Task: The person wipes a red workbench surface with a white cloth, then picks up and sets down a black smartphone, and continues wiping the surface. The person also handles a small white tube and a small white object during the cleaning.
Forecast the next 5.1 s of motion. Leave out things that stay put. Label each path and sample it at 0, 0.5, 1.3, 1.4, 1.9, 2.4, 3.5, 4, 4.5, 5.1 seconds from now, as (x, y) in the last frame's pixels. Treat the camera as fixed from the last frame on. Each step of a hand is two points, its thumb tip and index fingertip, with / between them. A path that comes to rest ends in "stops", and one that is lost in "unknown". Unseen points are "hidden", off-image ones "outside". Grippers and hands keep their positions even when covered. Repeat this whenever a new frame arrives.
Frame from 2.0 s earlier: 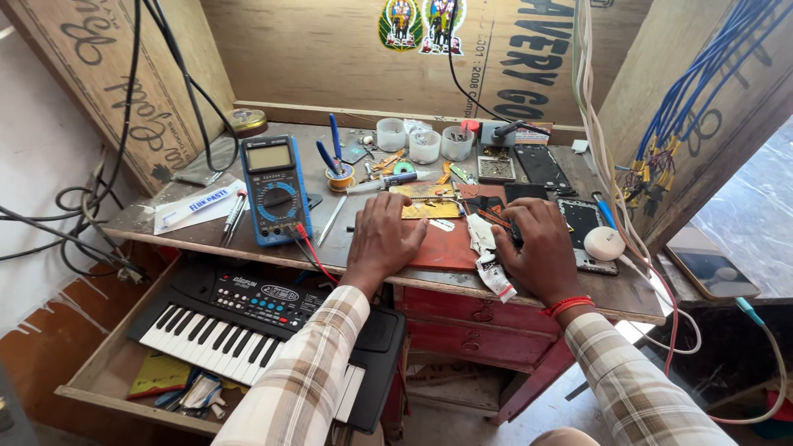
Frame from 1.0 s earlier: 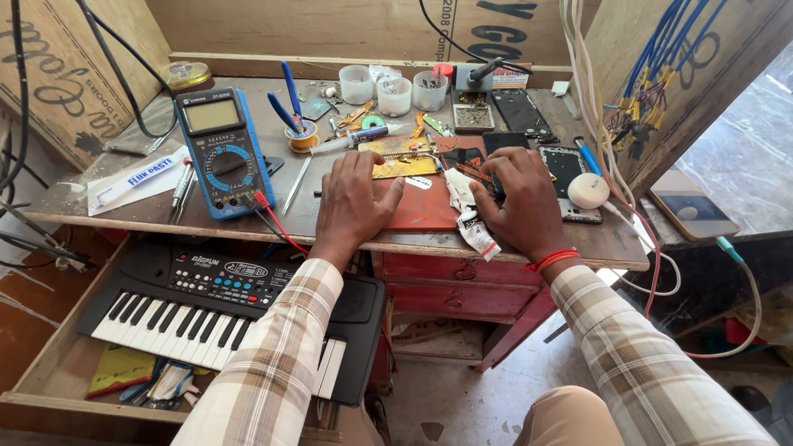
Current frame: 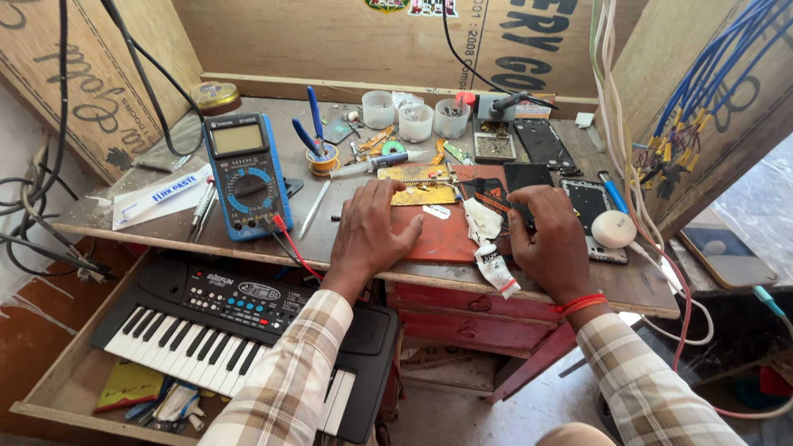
small white tube: (497, 273) (497, 273) (497, 273) (497, 273) (497, 273) (497, 273) (464, 221) (463, 220) (463, 215) (465, 223)
left hand: (418, 218)/(400, 189) (420, 222)/(401, 189) (410, 221)/(378, 175) (413, 221)/(380, 173) (413, 221)/(389, 178) (414, 222)/(395, 186) (413, 221)/(395, 187) stops
right hand: (513, 213)/(516, 202) (508, 213)/(511, 201) (504, 213)/(518, 179) (504, 214)/(518, 179) (492, 216)/(491, 203) (456, 279)/(469, 215) (459, 236)/(469, 208) (461, 232)/(472, 217) (467, 227)/(483, 216) (470, 236)/(471, 214)

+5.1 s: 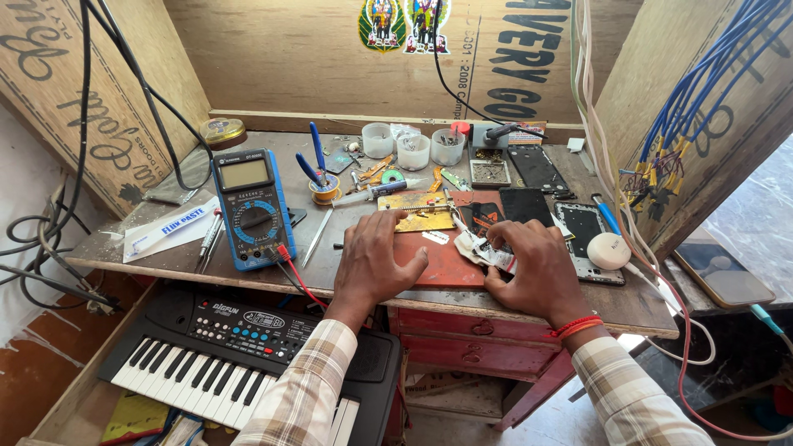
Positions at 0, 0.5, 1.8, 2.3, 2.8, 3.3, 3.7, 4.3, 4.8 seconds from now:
small white tube: (493, 256) (488, 256) (430, 175) (317, 186) (271, 204) stops
syringe with blue label: (379, 190) (379, 190) (379, 190) (368, 189) (356, 188) (369, 160) (350, 130) (339, 128) (339, 128)
left hand: (423, 252)/(404, 215) (422, 252)/(404, 215) (432, 253)/(407, 267) (433, 261)/(409, 263) (425, 247)/(406, 259) (428, 249)/(401, 255) (430, 258)/(403, 252) (385, 240)/(379, 212) (381, 238)/(369, 197)
right hand: (493, 269)/(494, 241) (484, 270)/(493, 247) (458, 203)/(459, 196) (361, 218)/(354, 211) (377, 193)/(370, 181) (398, 163)/(394, 154) (388, 144)/(387, 137) (411, 157)/(409, 155) (428, 207)/(430, 197)

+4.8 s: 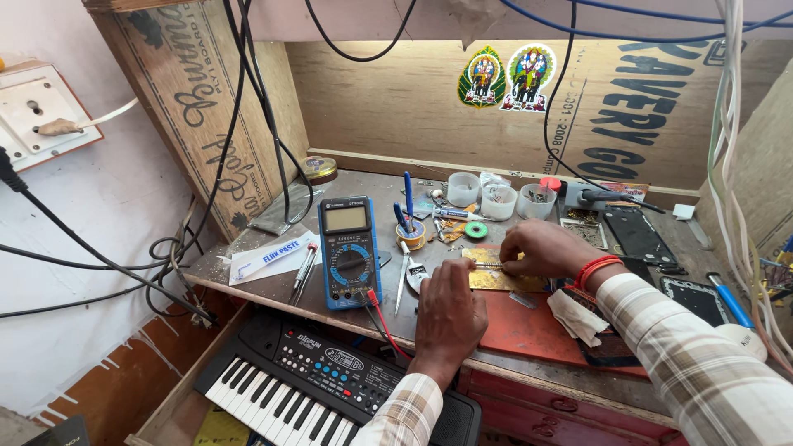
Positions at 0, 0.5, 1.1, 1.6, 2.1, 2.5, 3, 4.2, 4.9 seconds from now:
right hand: (506, 269)/(508, 261) (508, 265)/(512, 259) (528, 269)/(503, 266) (538, 268)/(511, 264) (547, 247)/(537, 243) (537, 246)/(523, 238) (521, 253)/(502, 235) (516, 245)/(511, 246) (531, 234)/(523, 240)

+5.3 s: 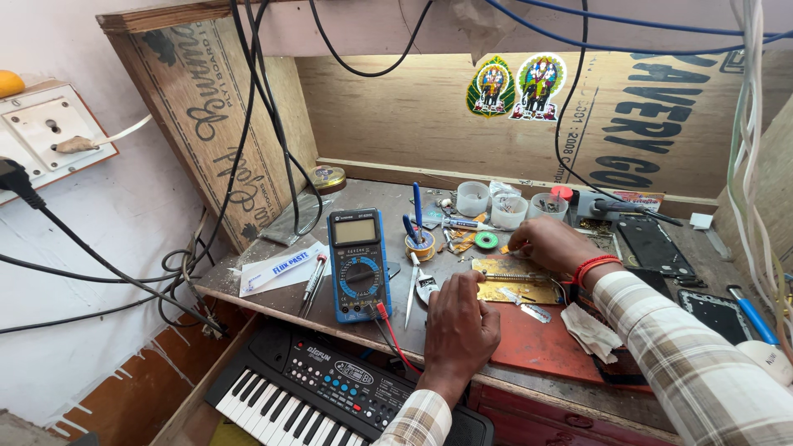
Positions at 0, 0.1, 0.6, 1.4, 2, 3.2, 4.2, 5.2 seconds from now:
small razor blade: (535, 312) (535, 312) (535, 312) (535, 312) (535, 312) (535, 312) (526, 291) (551, 294)
orange flex cable: (507, 248) (503, 246) (508, 240) (518, 230) stops
left hand: (480, 304)/(478, 278) (480, 304)/(479, 278) (481, 304)/(476, 279) (484, 299)/(478, 272) (481, 297)/(478, 271) (481, 296)/(478, 272) (494, 293)/(485, 278) (490, 286)/(481, 287)
right hand: (523, 251)/(514, 249) (516, 250)/(507, 246) (509, 248)/(507, 251) (601, 237)/(594, 235) (544, 263)/(545, 254) (510, 262)/(511, 246) (535, 296)/(534, 290) (554, 284)/(553, 280)

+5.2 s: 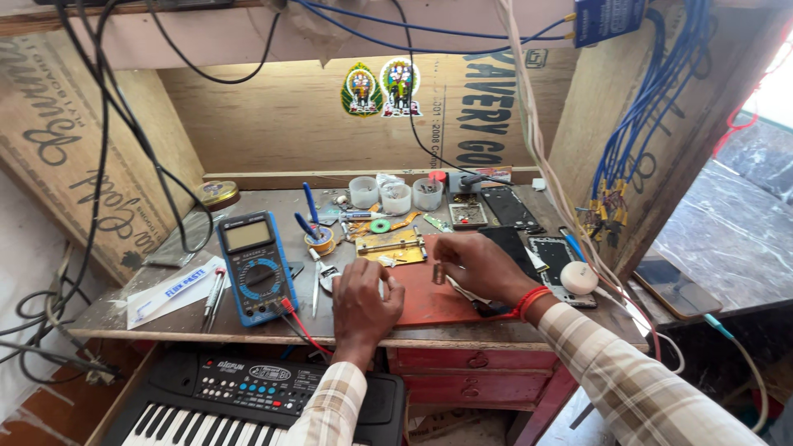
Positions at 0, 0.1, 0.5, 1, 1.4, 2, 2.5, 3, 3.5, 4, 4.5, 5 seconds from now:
black smartphone: (508, 248) (508, 248) (508, 248) (508, 248) (508, 248) (499, 241) (495, 237) (501, 213) (500, 238) (497, 235) (500, 192) (495, 195)
small razor blade: (439, 274) (437, 268) (327, 269) (315, 273) (306, 277) stops
left hand: (390, 279)/(383, 281) (395, 282)/(387, 294) (414, 296)/(398, 305) (411, 299)/(400, 279) (405, 291)/(392, 297) (399, 280)/(390, 299) (398, 283)/(386, 303) stops
right hand: (444, 265)/(442, 261) (443, 259)/(442, 259) (350, 268)/(333, 262) (325, 279)/(306, 272) (362, 266)/(360, 256) (493, 263)/(518, 231) (483, 262)/(516, 234) (495, 236)/(525, 213) (500, 263)/(523, 234) (498, 262)/(522, 224) (494, 216)/(528, 183) (495, 208)/(508, 191)

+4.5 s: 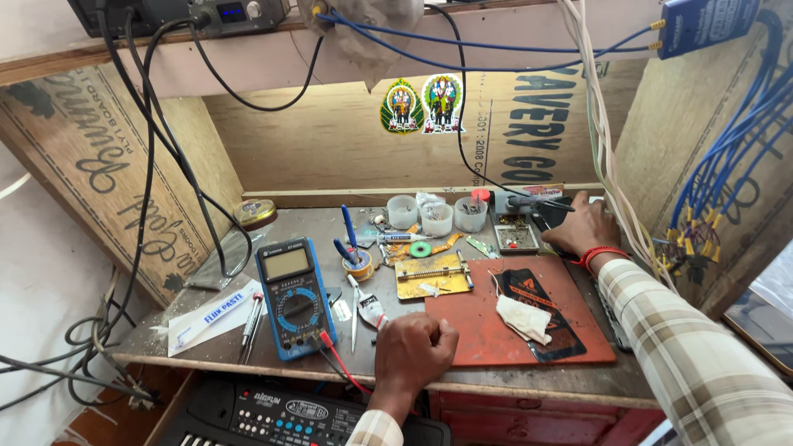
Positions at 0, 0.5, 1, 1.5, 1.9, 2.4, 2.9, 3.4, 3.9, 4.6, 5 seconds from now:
white cloth: (524, 320) (524, 320) (519, 312) (488, 285) (446, 295) (444, 295) (443, 295) (444, 295) stops
black smartphone: (554, 213) (549, 217) (569, 230) stops
black and orange screen protector: (538, 312) (538, 312) (538, 312) (538, 312) (538, 312) (537, 307) (538, 276) (556, 316) (572, 320) (536, 312) (448, 235)
left hand: (445, 322)/(430, 344) (442, 317)/(429, 338) (444, 312)/(435, 331) (454, 311)/(436, 290) (436, 302)/(430, 294) (434, 300)/(427, 295) (434, 301)/(426, 294) (433, 297)/(425, 290) (435, 296)/(427, 290) (435, 297)/(427, 293) (439, 304)/(432, 295)
right hand: (544, 237)/(583, 200) (546, 228)/(560, 210) (526, 312)/(531, 306) (493, 276)/(499, 271) (513, 259)/(509, 248) (529, 280)/(519, 252) (548, 222)/(546, 210) (555, 261)/(549, 248) (578, 269)/(583, 244) (568, 275)/(564, 267) (497, 240)/(476, 227)

